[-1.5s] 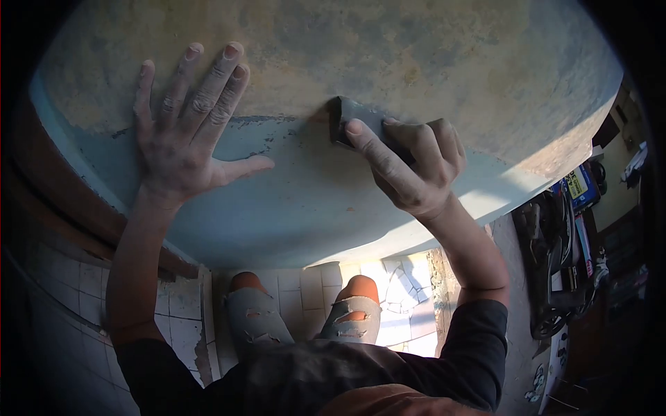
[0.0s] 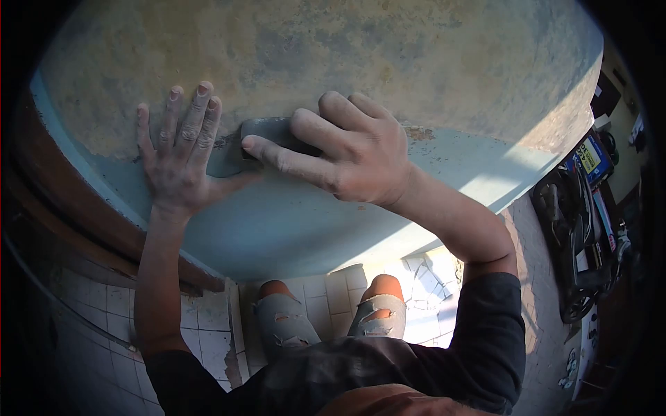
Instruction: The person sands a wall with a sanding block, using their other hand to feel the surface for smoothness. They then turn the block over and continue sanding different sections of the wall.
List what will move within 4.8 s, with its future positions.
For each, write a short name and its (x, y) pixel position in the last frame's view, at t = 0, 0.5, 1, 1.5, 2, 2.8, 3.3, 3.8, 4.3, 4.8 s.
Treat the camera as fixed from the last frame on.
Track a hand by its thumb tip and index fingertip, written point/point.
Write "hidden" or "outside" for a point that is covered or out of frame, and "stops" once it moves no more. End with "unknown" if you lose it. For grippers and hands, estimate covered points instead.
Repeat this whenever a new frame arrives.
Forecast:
dark gray sanding block: (277, 138) (270, 136) (236, 144) (204, 141) (228, 147) (326, 137) (257, 145) (241, 138) (193, 144) (163, 145)
left hand: (260, 174)/(221, 95) (235, 179)/(183, 107) (238, 176)/(182, 107) (230, 183)/(172, 118) (215, 188)/(158, 128) (214, 183)/(151, 124) (220, 182)/(152, 122) (215, 182)/(148, 121) (213, 182)/(148, 123) (203, 185)/(138, 127)
right hand: (298, 154)/(250, 143) (295, 162)/(241, 143) (274, 162)/(221, 148) (245, 152)/(189, 150) (263, 162)/(202, 153) (340, 147)/(300, 137) (284, 158)/(230, 152) (267, 147)/(209, 141) (222, 165)/(168, 155) (196, 157)/(138, 154)

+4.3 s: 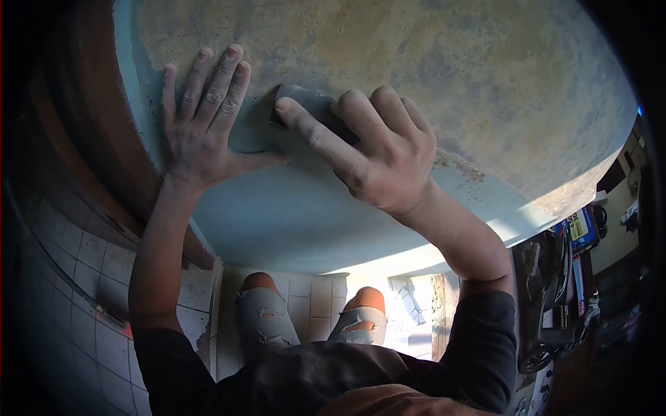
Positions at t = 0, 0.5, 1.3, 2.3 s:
dark gray sanding block: (312, 109) (278, 93) (411, 158) (361, 135)
left hand: (283, 155)/(248, 62) (270, 154)/(231, 61) (266, 160)/(214, 63) (263, 164)/(210, 73)
right hand: (328, 143)/(285, 107) (305, 123)/(246, 87) (414, 169)/(398, 155) (372, 152)/(338, 133)

